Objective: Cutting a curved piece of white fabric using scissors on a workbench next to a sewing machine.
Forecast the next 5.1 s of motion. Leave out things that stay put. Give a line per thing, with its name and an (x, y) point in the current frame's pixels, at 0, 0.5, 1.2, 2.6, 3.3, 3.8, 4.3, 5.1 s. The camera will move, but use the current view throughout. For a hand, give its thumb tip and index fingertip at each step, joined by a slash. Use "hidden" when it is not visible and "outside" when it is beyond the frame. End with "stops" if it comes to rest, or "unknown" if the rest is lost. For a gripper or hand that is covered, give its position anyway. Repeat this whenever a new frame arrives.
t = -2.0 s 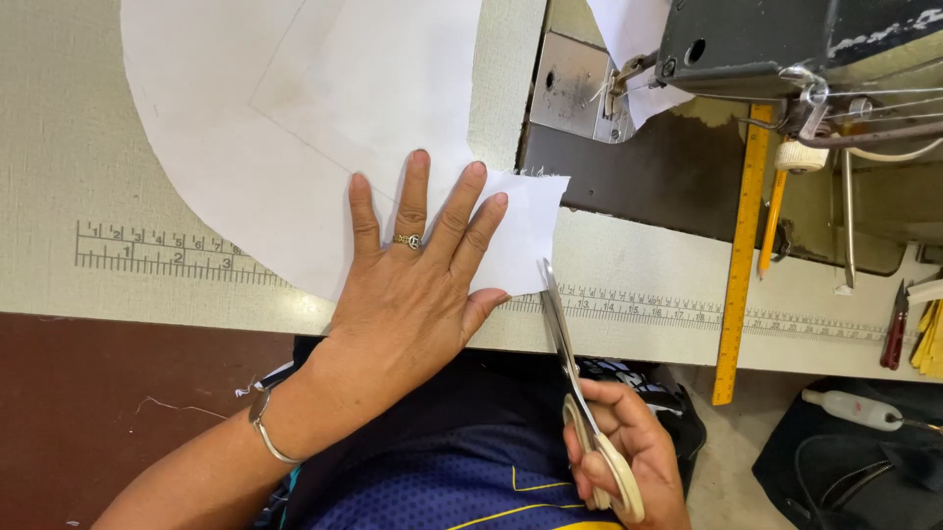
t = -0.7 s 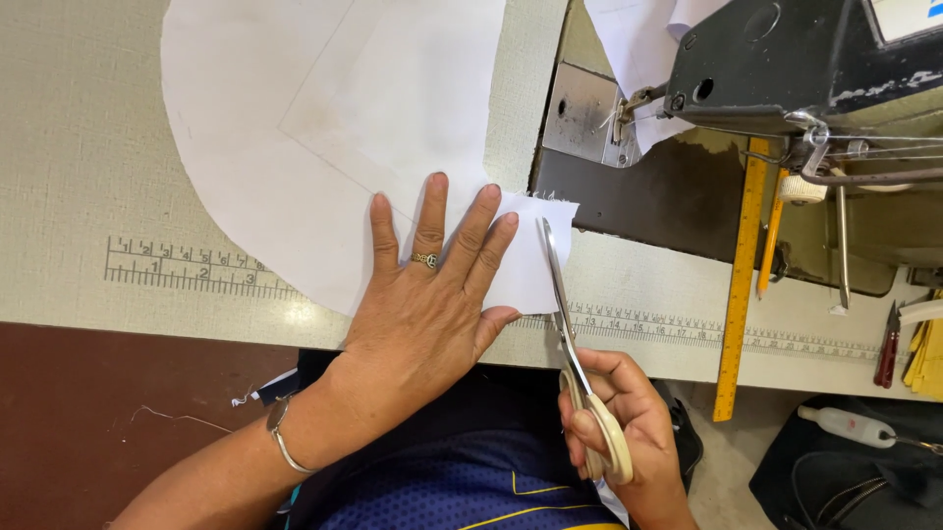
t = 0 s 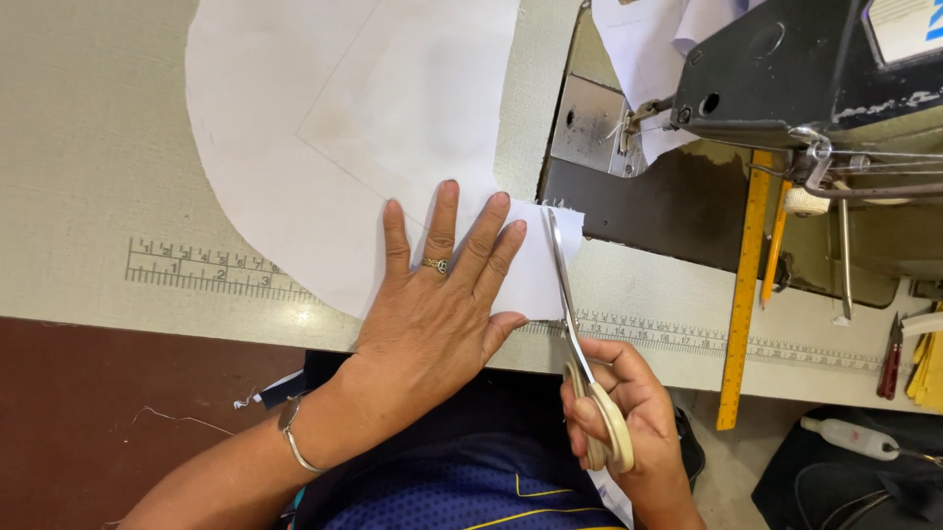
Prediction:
cream-handled scissors: (576, 346) (575, 347) (580, 342) (538, 244) (537, 237) (538, 244) (530, 211) (519, 188)
large curved white fabric piece: (368, 155) (367, 156) (373, 144) (390, 245) stops
frayed triangular white fabric scrap: (567, 233) (569, 225) (581, 300) stops
left hand: (523, 322)/(523, 221) (525, 321)/(524, 221) (518, 334)/(521, 238) (466, 165)/(445, 50) (468, 165)/(450, 52) (467, 165)/(451, 54) (468, 167)/(446, 49) (468, 168)/(444, 48)
right hand: (578, 405)/(573, 344) (567, 403)/(569, 346) (590, 397)/(585, 345) (541, 279)/(535, 246) (541, 275)/(538, 242) (532, 289)/(535, 247) (531, 251)/(532, 223) (521, 223)/(520, 197)

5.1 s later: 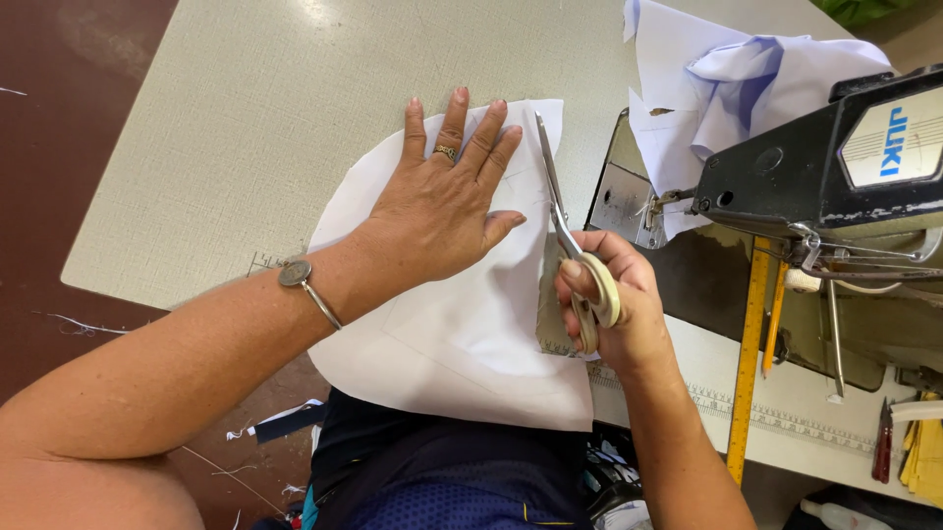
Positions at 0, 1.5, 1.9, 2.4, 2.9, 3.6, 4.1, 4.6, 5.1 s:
cream-handled scissors: (567, 240) (590, 208) (636, 383) (672, 430) (670, 456) (656, 461) (615, 466) (590, 452) (591, 453)
large curved white fabric piece: (445, 277) (444, 277) (442, 266) (457, 271) (460, 263) (440, 241) (446, 254) stops
frayed triangular white fabric scrap: (607, 342) (607, 342) (607, 342) (614, 355) (599, 311) hidden hidden hidden hidden
slim triangular white fabric scrap: (550, 130) (584, 119) (587, 133) (587, 133) (587, 133) hidden hidden hidden hidden
left hand: (523, 220)/(516, 128) (523, 221)/(520, 129) (529, 188)/(524, 101) (462, 295)/(415, 195) (442, 241)/(405, 152) (500, 107)/(523, 116) (513, 341)/(505, 239) (535, 348)/(508, 241) (537, 355)/(507, 242)
right hand: (569, 268)/(565, 248) (576, 238)/(595, 218) (657, 457)/(638, 389) (680, 493)/(674, 430) (689, 519)/(667, 457) outside/(655, 469) outside/(619, 478) (604, 521)/(586, 453) (606, 526)/(587, 455)

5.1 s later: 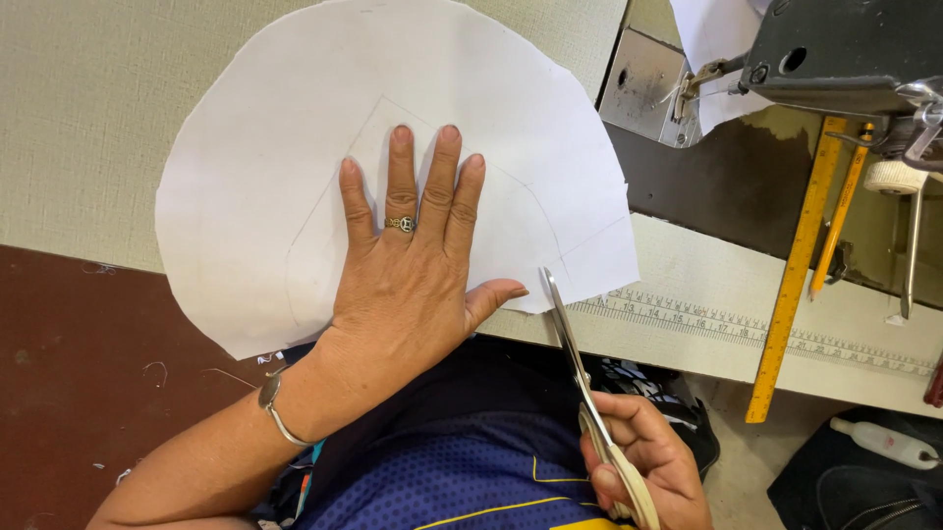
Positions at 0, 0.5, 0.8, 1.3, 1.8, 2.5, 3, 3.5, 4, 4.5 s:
cream-handled scissors: (588, 397) (587, 383) (581, 373) (584, 357) (587, 348) (584, 340) (588, 343) (586, 331) (592, 329) (581, 306)
large curved white fabric piece: (395, 174) (395, 176) (395, 176) (389, 177) (393, 183) (391, 187) (396, 187) (400, 187) (390, 188) (386, 194)
left hand: (523, 293)/(478, 154) (524, 294)/(478, 153) (524, 294)/(479, 154) (525, 294)/(441, 155) (523, 298)/(444, 158) (514, 313)/(467, 162) (515, 312)/(470, 163) (504, 327)/(492, 175) (501, 310)/(406, 156) (503, 314)/(410, 158)
right hand: (600, 477)/(585, 398) (602, 457)/(586, 384) (592, 444)/(577, 373) (604, 434)/(586, 368) (608, 419)/(588, 352) (612, 412)/(588, 344) (608, 413)/(588, 350) (608, 396)/(590, 335) (613, 400)/(594, 337) (609, 374)/(584, 312)

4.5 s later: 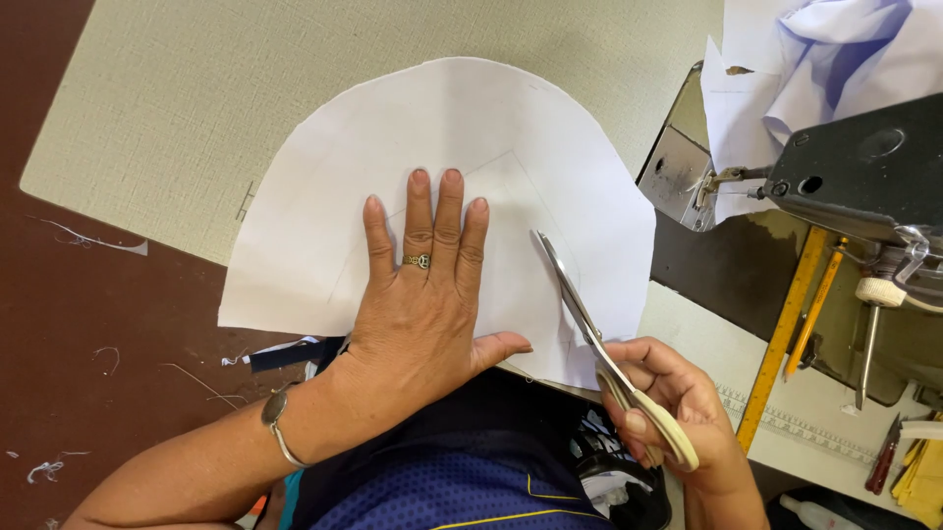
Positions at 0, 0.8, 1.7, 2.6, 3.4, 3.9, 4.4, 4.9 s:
cream-handled scissors: (603, 353) (597, 334) (584, 311) (582, 306) (599, 394) (640, 403) (613, 411) (621, 413)
large curved white fabric piece: (446, 224) (443, 226) (440, 228) (441, 230) (457, 196) (560, 224) (576, 238) (584, 242)
frayed triangular white fabric scrap: hidden hidden hidden hidden (285, 252) (348, 197) (406, 146) (460, 99)
left hand: (529, 350)/(483, 198) (525, 353)/(494, 203) (523, 353)/(496, 205) (524, 356)/(496, 206) (506, 269)/(494, 169) (516, 311)/(597, 221) (559, 278)/(560, 265) (583, 281)/(569, 294)
right hand: (626, 419)/(602, 358) (616, 394)/(598, 338) (600, 375)/(584, 321) (594, 371)/(586, 313) (617, 466)/(598, 400) (654, 476)/(621, 413) (632, 473)/(601, 426) (673, 475)/(601, 416)

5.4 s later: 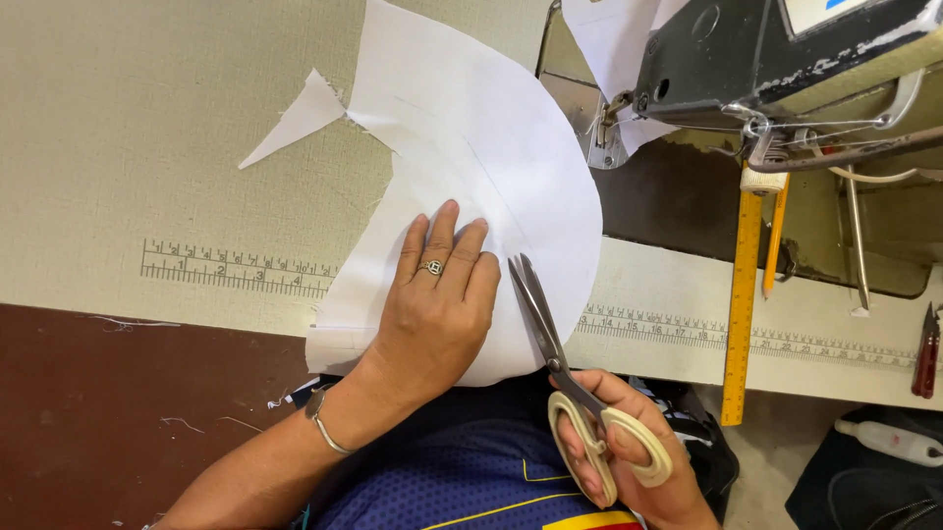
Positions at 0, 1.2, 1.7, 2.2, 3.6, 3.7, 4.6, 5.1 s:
large curved white fabric piece: (474, 209) (463, 231) (478, 256) (472, 255) (457, 213) (458, 212) (456, 201) (453, 205)
frayed triangular white fabric scrap: (301, 115) (280, 244) (360, 354) (353, 355) (324, 172) stops
left hand: (481, 257)/(481, 272) (486, 289)/(494, 245) (500, 313)/(491, 284) (506, 315)/(500, 265) (473, 267)/(477, 280) (472, 261)/(478, 270) stops
right hand: (610, 432)/(555, 385) (598, 433)/(559, 382) (579, 437)/(562, 381) (577, 439)/(566, 381) (610, 442)/(561, 395) (613, 443)/(558, 390) (605, 415)/(574, 366) (602, 422)/(579, 369)

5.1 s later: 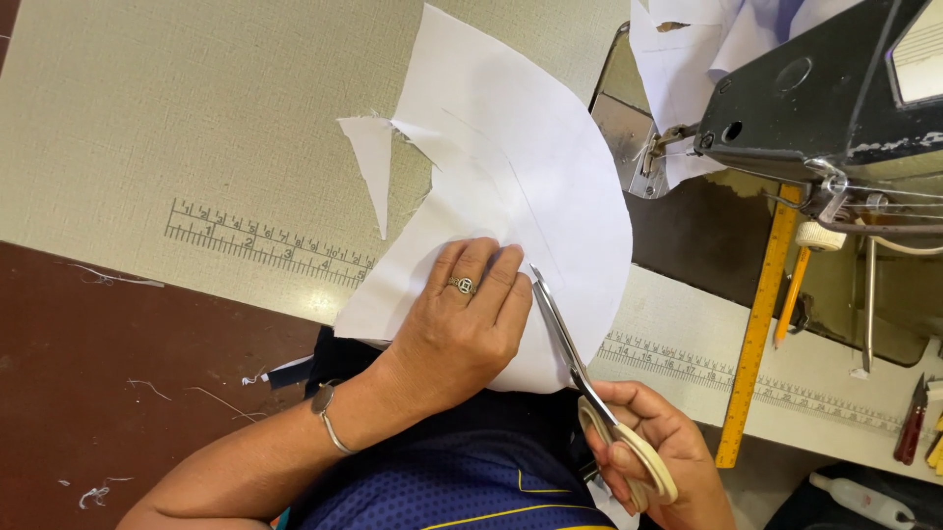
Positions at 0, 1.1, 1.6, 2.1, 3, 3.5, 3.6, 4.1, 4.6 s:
cream-handled scissors: (586, 386) (586, 344) (587, 344) (578, 317) (569, 303) (569, 309) (567, 304) (564, 286) (574, 323)
large curved white fabric piece: (504, 213) (497, 216) (493, 221) (488, 226) (485, 229) (495, 230) (495, 230) (493, 230) (510, 252)
frayed triangular white fabric scrap: (371, 159) (371, 159) (371, 159) (371, 159) (371, 159) (371, 159) (371, 159) (371, 159) (413, 150)
left hand: (513, 277)/(513, 283) (516, 286)/(519, 283) (512, 282)/(510, 295) (514, 288)/(510, 301) (505, 293)/(505, 309) (498, 237)/(467, 169) (501, 242)/(459, 169) (503, 244)/(455, 168) (522, 287)/(499, 191)
right hand: (611, 450)/(589, 392) (603, 403)/(588, 349) (596, 401)/(587, 347) (592, 378)/(582, 326) (587, 365)/(576, 313) (581, 364)/(573, 315) (581, 359)/(572, 311) (584, 341)/(568, 294) (592, 383)/(577, 328)

